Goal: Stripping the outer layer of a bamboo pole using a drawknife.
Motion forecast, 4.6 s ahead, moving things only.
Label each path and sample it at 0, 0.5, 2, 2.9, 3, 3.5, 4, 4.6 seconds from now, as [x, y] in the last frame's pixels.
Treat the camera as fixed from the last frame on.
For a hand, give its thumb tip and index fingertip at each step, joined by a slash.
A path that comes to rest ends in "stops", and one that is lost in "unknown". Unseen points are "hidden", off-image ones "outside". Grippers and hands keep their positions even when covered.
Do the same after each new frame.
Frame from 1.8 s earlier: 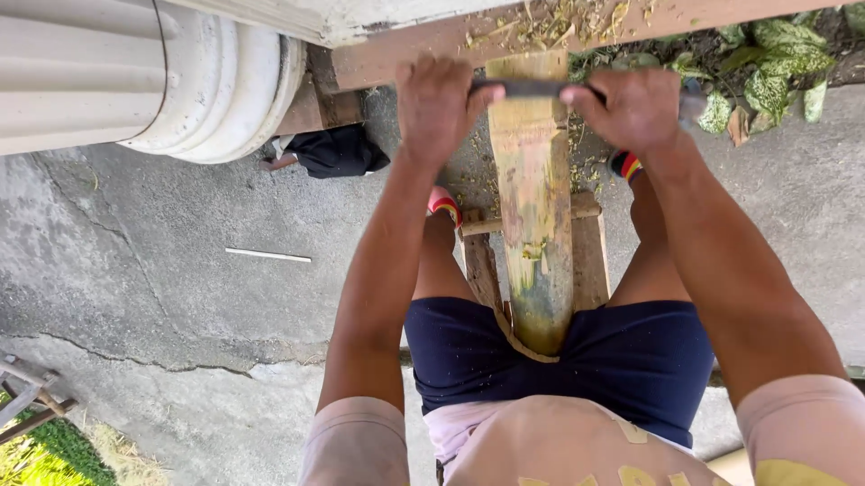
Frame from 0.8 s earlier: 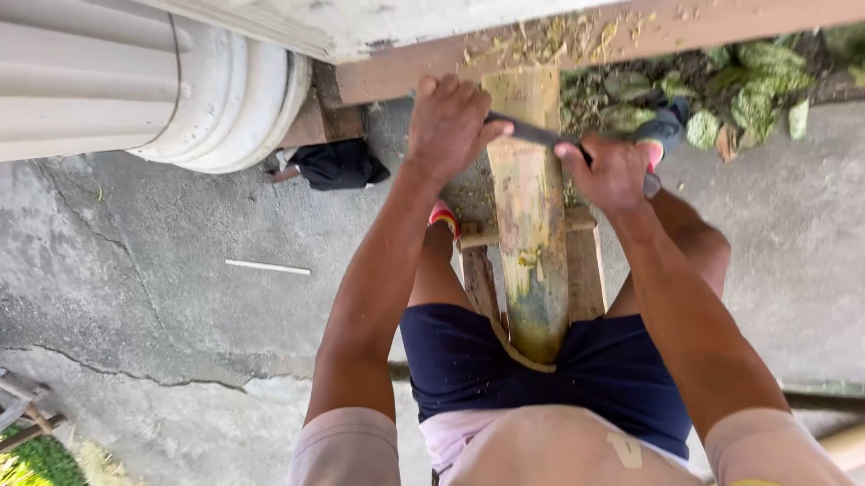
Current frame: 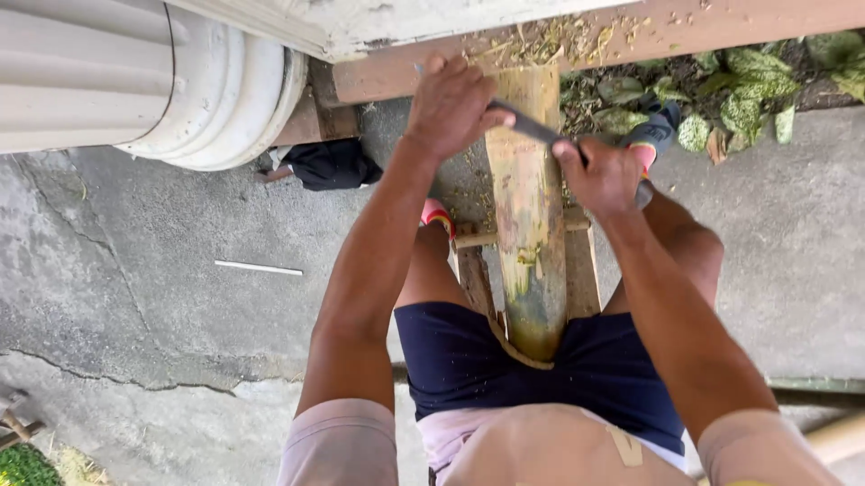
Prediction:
metal drawknife blade: [535, 130] [544, 211] [547, 251] [547, 178] [548, 132] [552, 199] [554, 281] [556, 284]
left hand: [510, 121]/[478, 100] [518, 211]/[486, 201] [522, 257]/[490, 257] [517, 184]/[484, 186] [520, 141]/[485, 140] [525, 206]/[492, 209] [522, 286]/[492, 285] [521, 287]/[491, 288]
right hand: [555, 143]/[576, 151] [560, 220]/[582, 225] [567, 253]/[590, 263] [571, 176]/[601, 188] [579, 141]/[604, 152] [577, 204]/[611, 214] [571, 282]/[602, 290] [572, 285]/[602, 292]

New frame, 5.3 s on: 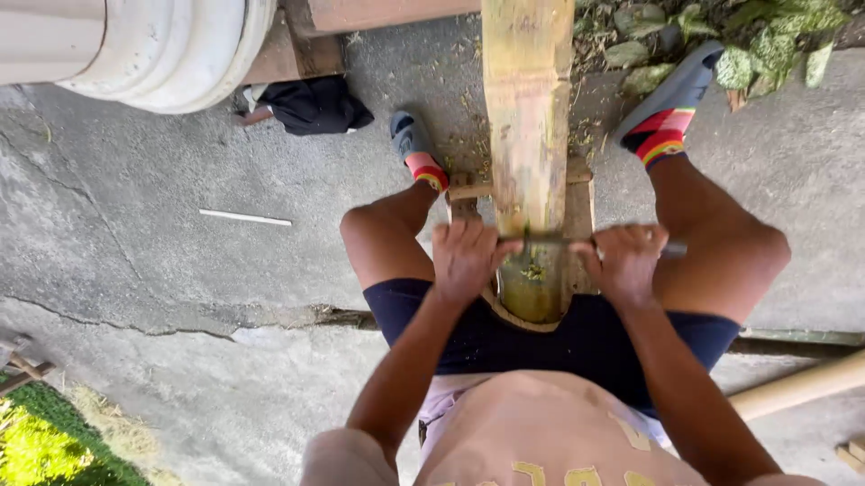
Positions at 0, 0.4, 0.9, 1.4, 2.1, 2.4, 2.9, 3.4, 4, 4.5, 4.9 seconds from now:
metal drawknife blade: [554, 242] [557, 88] [551, 170] [554, 254] [549, 224] [559, 188] outside [569, 43] [573, 72] [544, 122] [538, 149]
left hand: [521, 243]/[486, 244] [535, 92]/[492, 87] [516, 181]/[482, 181] [515, 260]/[483, 261] [502, 229]/[474, 228] [529, 193]/[494, 190] outside [547, 21]/[499, 39] [522, 68]/[499, 44] [465, 110]/[455, 95] [468, 119]/[462, 115]
right hand: [574, 232]/[599, 237] [579, 99]/[606, 112] [573, 172]/[607, 179] [570, 257]/[600, 261] [561, 223]/[597, 229] [581, 191]/[612, 195] [602, 16]/[624, 43] [601, 55]/[622, 72] [589, 89]/[613, 89] [592, 131]/[603, 128] [584, 156]/[583, 158]

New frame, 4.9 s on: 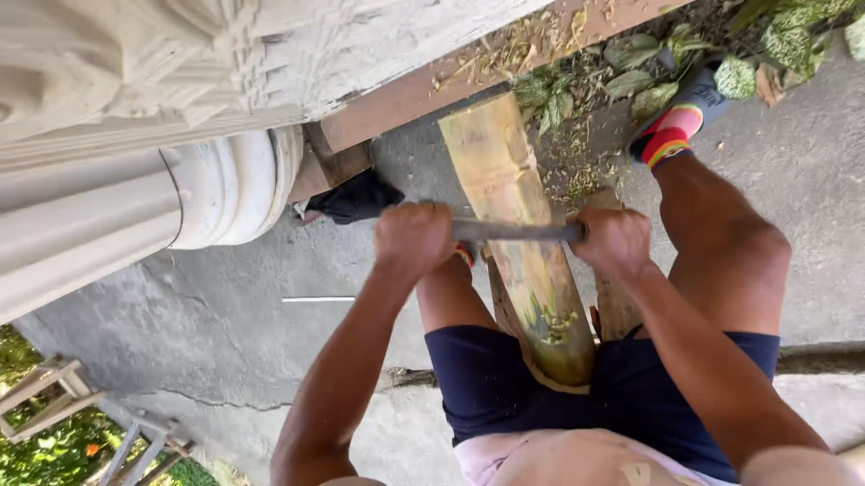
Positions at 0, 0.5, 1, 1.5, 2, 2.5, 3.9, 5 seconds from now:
metal drawknife blade: [520, 232] [521, 219] [509, 127] [514, 155] [496, 149] [495, 120] [495, 130] [514, 202]
left hand: [439, 228]/[434, 225] [438, 209]/[433, 212] [432, 135]/[425, 140] [442, 135]/[440, 139] [424, 137]/[414, 151] [419, 121]/[416, 119] [418, 117]/[416, 120] [433, 207]/[427, 204]
right hand: [577, 223]/[578, 224] [580, 208]/[591, 206] [567, 167]/[582, 157] [560, 163]/[568, 168] [548, 163]/[558, 156] [553, 133]/[562, 131] [542, 156]/[551, 155] [580, 185]/[584, 187]

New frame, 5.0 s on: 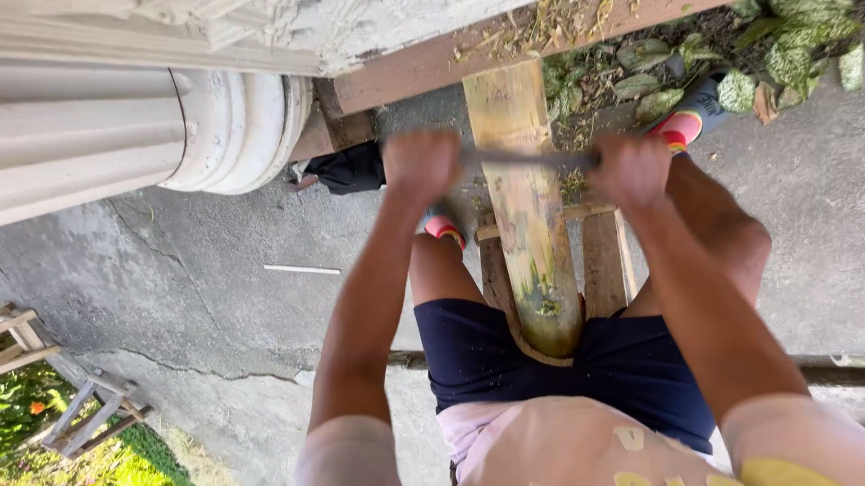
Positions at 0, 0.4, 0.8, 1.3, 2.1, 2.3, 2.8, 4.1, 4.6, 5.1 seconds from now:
metal drawknife blade: [530, 159] [536, 216] [533, 147] [522, 91] [537, 204] [544, 249] [538, 149] [539, 195] [543, 232] [537, 139]
left hand: [451, 154]/[445, 152] [465, 199]/[450, 215] [459, 135]/[457, 138] [444, 84]/[440, 87] [459, 194]/[454, 200] [472, 251]/[463, 246] [452, 167]/[447, 163] [456, 216]/[452, 214] [481, 238]/[458, 239] [455, 156]/[450, 156]
right hand: [593, 151]/[597, 153] [589, 208]/[592, 207] [585, 155]/[594, 156] [578, 103]/[591, 110] [595, 196]/[603, 198] [610, 230]/[614, 233] [611, 126]/[628, 145] [620, 176]/[638, 183] [616, 202]/[630, 222] [622, 118]/[636, 127]

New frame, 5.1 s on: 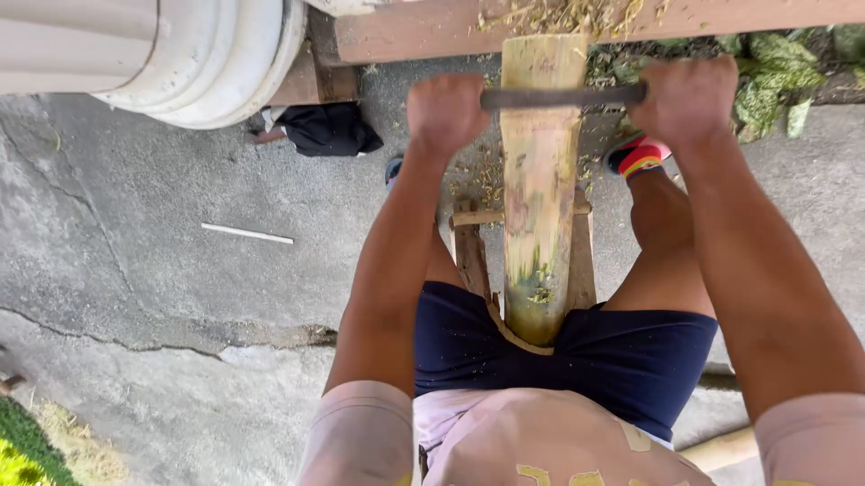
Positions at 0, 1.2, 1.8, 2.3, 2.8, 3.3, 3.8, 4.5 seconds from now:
metal drawknife blade: [562, 97] [549, 203] [572, 63] [553, 234] [577, 101] [496, 25] [521, 15] [555, 143]
left hand: [476, 102]/[470, 101] [474, 206]/[464, 203] [480, 68]/[475, 61] [484, 231]/[479, 230] [493, 85]/[497, 89] [600, 136]/[508, 106] [588, 159]/[498, 117] [521, 200]/[509, 161]
right hand: [643, 89]/[656, 99] [623, 190]/[631, 199] [656, 63]/[665, 70] [613, 224]/[617, 227] [644, 113]/[650, 116] [580, 52]/[583, 3] [545, 63]/[565, 64] [606, 174]/[617, 167]

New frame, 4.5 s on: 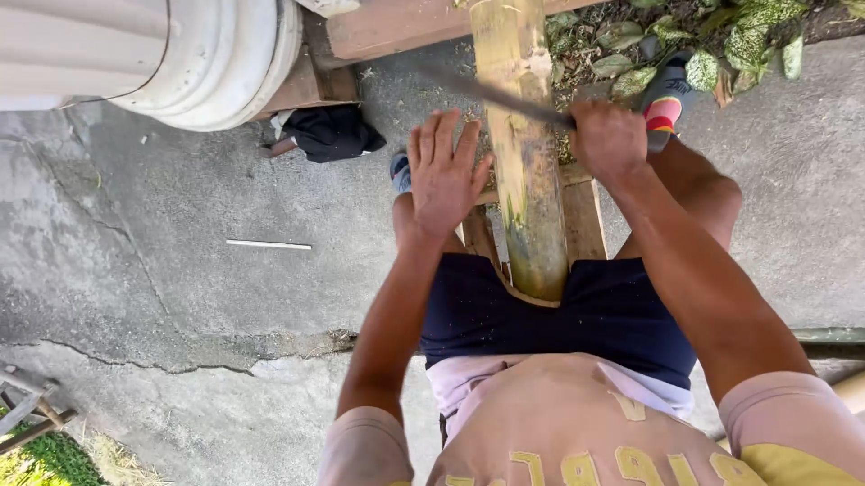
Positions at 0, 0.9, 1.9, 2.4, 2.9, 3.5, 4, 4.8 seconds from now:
metal drawknife blade: [520, 105] [506, 104] [505, 121] [514, 68] [525, 195] [526, 227] [528, 194] [525, 164]
left hand: [489, 157]/[471, 118] [450, 113]/[437, 109] [444, 141]/[430, 136] [446, 95]/[433, 88] [464, 208]/[454, 199] [467, 237]/[460, 231] [460, 195]/[456, 194] [466, 176]/[446, 182]
right hand: [573, 129]/[582, 120] [555, 100]/[571, 97] [561, 100]/[569, 101] [569, 71]/[578, 57] [572, 185]/[576, 180] [573, 213]/[578, 210] [583, 189]/[589, 182] [573, 148]/[595, 153]

